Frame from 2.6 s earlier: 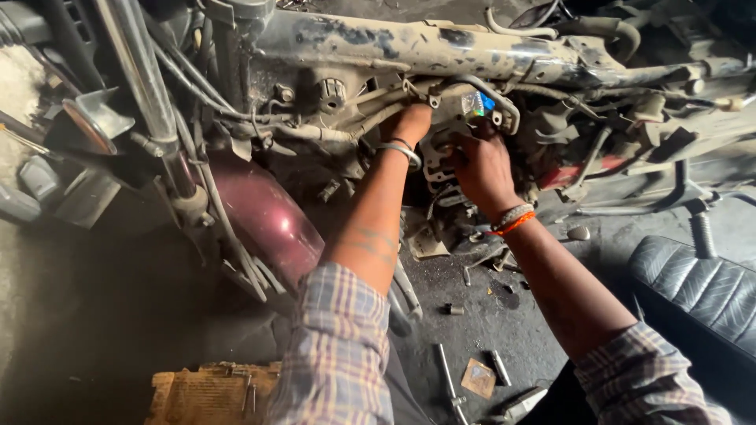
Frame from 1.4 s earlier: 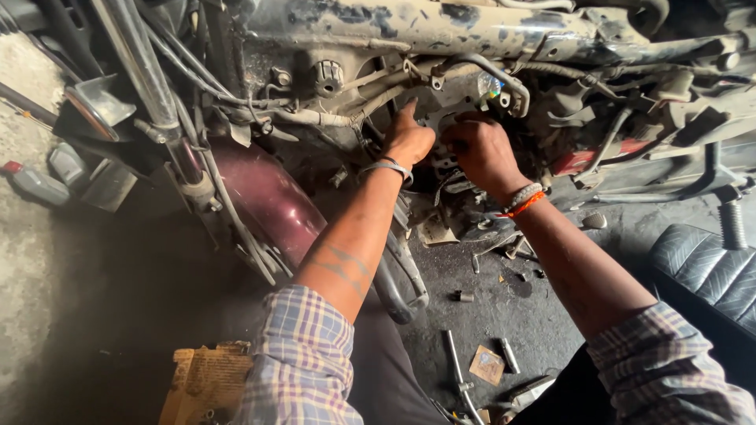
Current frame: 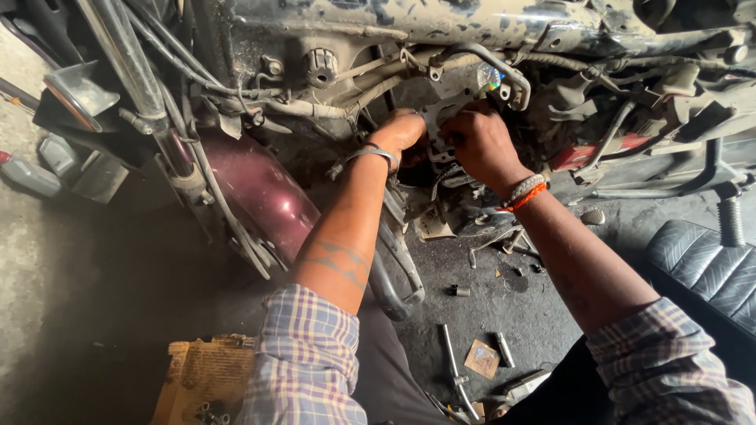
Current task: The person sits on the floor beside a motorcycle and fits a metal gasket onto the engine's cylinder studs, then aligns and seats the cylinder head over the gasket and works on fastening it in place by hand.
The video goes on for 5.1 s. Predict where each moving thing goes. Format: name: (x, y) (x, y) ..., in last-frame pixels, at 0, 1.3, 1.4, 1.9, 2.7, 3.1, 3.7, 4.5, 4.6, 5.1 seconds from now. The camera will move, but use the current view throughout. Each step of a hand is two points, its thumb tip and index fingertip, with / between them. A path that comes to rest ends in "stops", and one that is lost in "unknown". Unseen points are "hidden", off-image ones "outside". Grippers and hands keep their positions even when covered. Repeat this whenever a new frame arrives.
metal cylinder gasket: (442, 130) (459, 136) (456, 139) (455, 140) (461, 142) (462, 142) (456, 132) (448, 122) (445, 121) (442, 125)
left hand: (419, 126)/(421, 125) (447, 107)/(453, 88) (447, 108)/(453, 89) (443, 114)/(451, 93) (447, 114)/(450, 95) (442, 106)/(452, 100) (444, 108)/(433, 94) (425, 122)/(428, 129) (425, 124)/(427, 128) (417, 131)/(420, 137)
right hand: (455, 136)/(442, 130) (475, 121)/(474, 109) (469, 125)/(472, 111) (465, 123)/(477, 111) (468, 126)/(480, 102) (475, 117)/(475, 116) (481, 135)/(492, 111) (445, 166)/(442, 145) (443, 166)/(437, 149) (443, 166)/(434, 145)

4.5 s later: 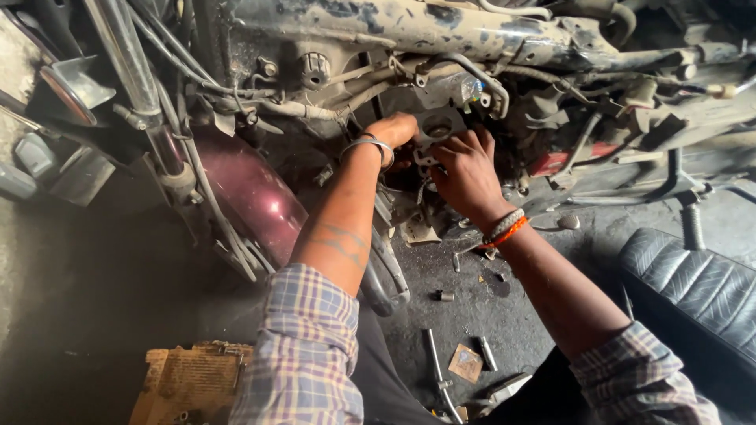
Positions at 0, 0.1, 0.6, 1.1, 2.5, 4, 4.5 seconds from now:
metal cylinder gasket: (437, 130) (434, 129) (432, 134) (423, 135) (422, 143) (420, 146) (444, 139)
left hand: (416, 131)/(418, 138) (416, 133)/(418, 137) (409, 140)/(411, 146) (406, 144)/(416, 143) (406, 146)/(418, 143) (403, 152)/(412, 151) (418, 126)/(416, 125)
right hand: (435, 168)/(432, 150) (433, 169)/(427, 153) (432, 169)/(425, 150) (441, 145)/(423, 132) (433, 149)/(425, 143) (427, 150)/(422, 146) (452, 189)/(446, 178)

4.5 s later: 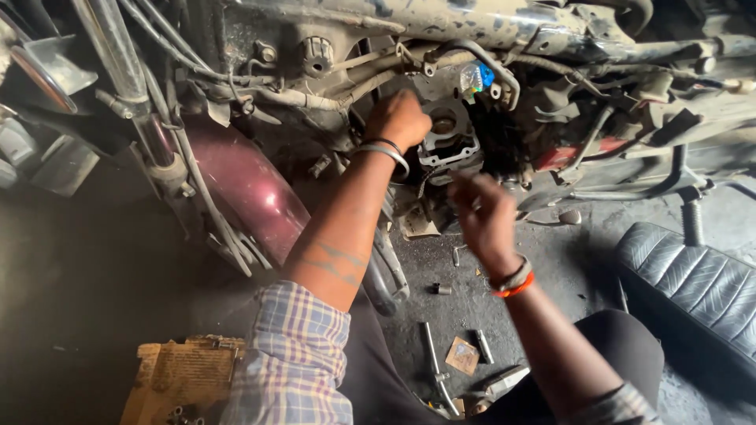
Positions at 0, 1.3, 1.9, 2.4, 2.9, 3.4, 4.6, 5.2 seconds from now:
metal cylinder gasket: (446, 132) (449, 135) (448, 139) (448, 138) (463, 143) (468, 137) (466, 133) (456, 132)
left hand: (420, 117)/(417, 116) (441, 98)/(453, 92) (440, 96)/(453, 88) (435, 103)/(451, 86) (450, 127)/(465, 122) (449, 132)/(448, 135) (452, 135)/(457, 122) (433, 120)/(441, 117)
right hand: (456, 186)/(449, 174) (474, 277)/(471, 261) (466, 285)/(464, 269) (463, 287)/(459, 271) (432, 202)/(431, 191) (427, 166)/(434, 171) (476, 158)/(456, 150) (473, 189)/(468, 180)

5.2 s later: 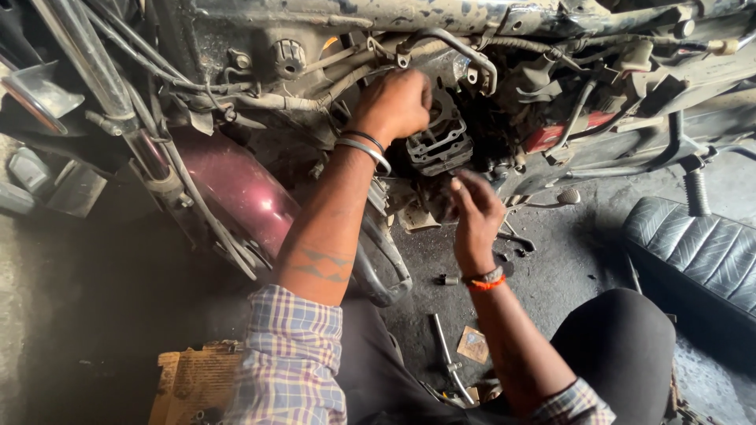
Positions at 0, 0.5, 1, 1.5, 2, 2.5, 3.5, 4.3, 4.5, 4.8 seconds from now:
metal cylinder gasket: (437, 128) (434, 129) (424, 131) (425, 149) (429, 127) (427, 129) (431, 135) (428, 137) (428, 136) (429, 151)
left hand: (413, 117)/(420, 114) (418, 145)/(407, 127) (396, 160)/(389, 144) (396, 167)/(390, 157) (404, 161)/(391, 154) stops
right hand: (459, 182)/(454, 174) (461, 146)/(463, 131) (433, 128)/(427, 116) (421, 142)/(415, 134) (457, 120)/(450, 116) (451, 123)/(442, 119) (430, 105)/(438, 95) (433, 105)/(444, 103) (429, 112)/(438, 102) (410, 136)/(415, 129)

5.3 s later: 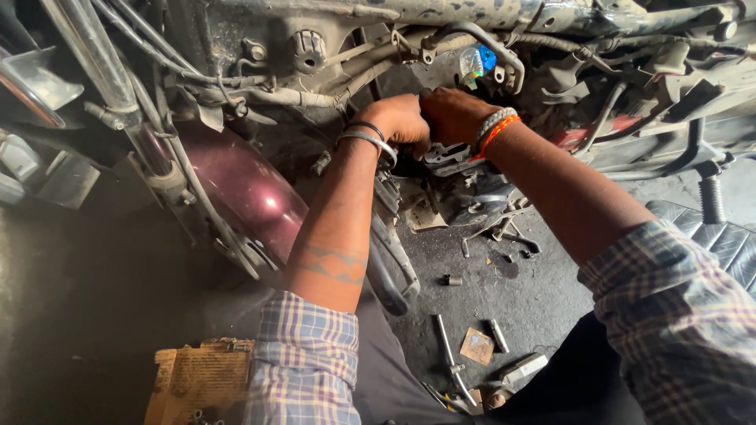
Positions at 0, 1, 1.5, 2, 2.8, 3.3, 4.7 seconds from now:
left hand: (416, 156)/(410, 140) (430, 118)/(437, 90) (425, 112)/(439, 84) (423, 115)/(425, 101) (420, 125)/(416, 113) (421, 125)/(416, 112) (392, 116)/(389, 111)
right hand: (425, 138)/(426, 119) (453, 112)/(451, 105) (457, 111)/(448, 105) (468, 122)/(468, 111) (427, 139)/(423, 119) (426, 142)/(423, 124) (461, 322)/(456, 316)

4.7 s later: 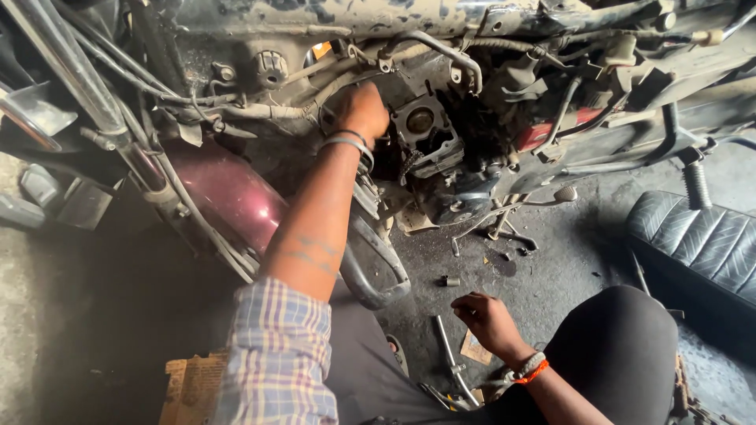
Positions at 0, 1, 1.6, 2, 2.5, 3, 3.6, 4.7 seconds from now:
left hand: (377, 119)/(374, 115) (403, 101)/(399, 99) (397, 107)/(397, 99) (397, 101)/(398, 96) (400, 107)/(403, 105) (403, 105)/(404, 108) (401, 110)/(405, 104) (417, 101)/(420, 111)
right hand: (457, 311)/(452, 306) (456, 319)/(453, 312) (455, 321)/(453, 316) (456, 324)/(454, 317) (456, 330)/(454, 322) (454, 332)/(451, 323) (453, 331)/(451, 324) (454, 339)/(448, 329)

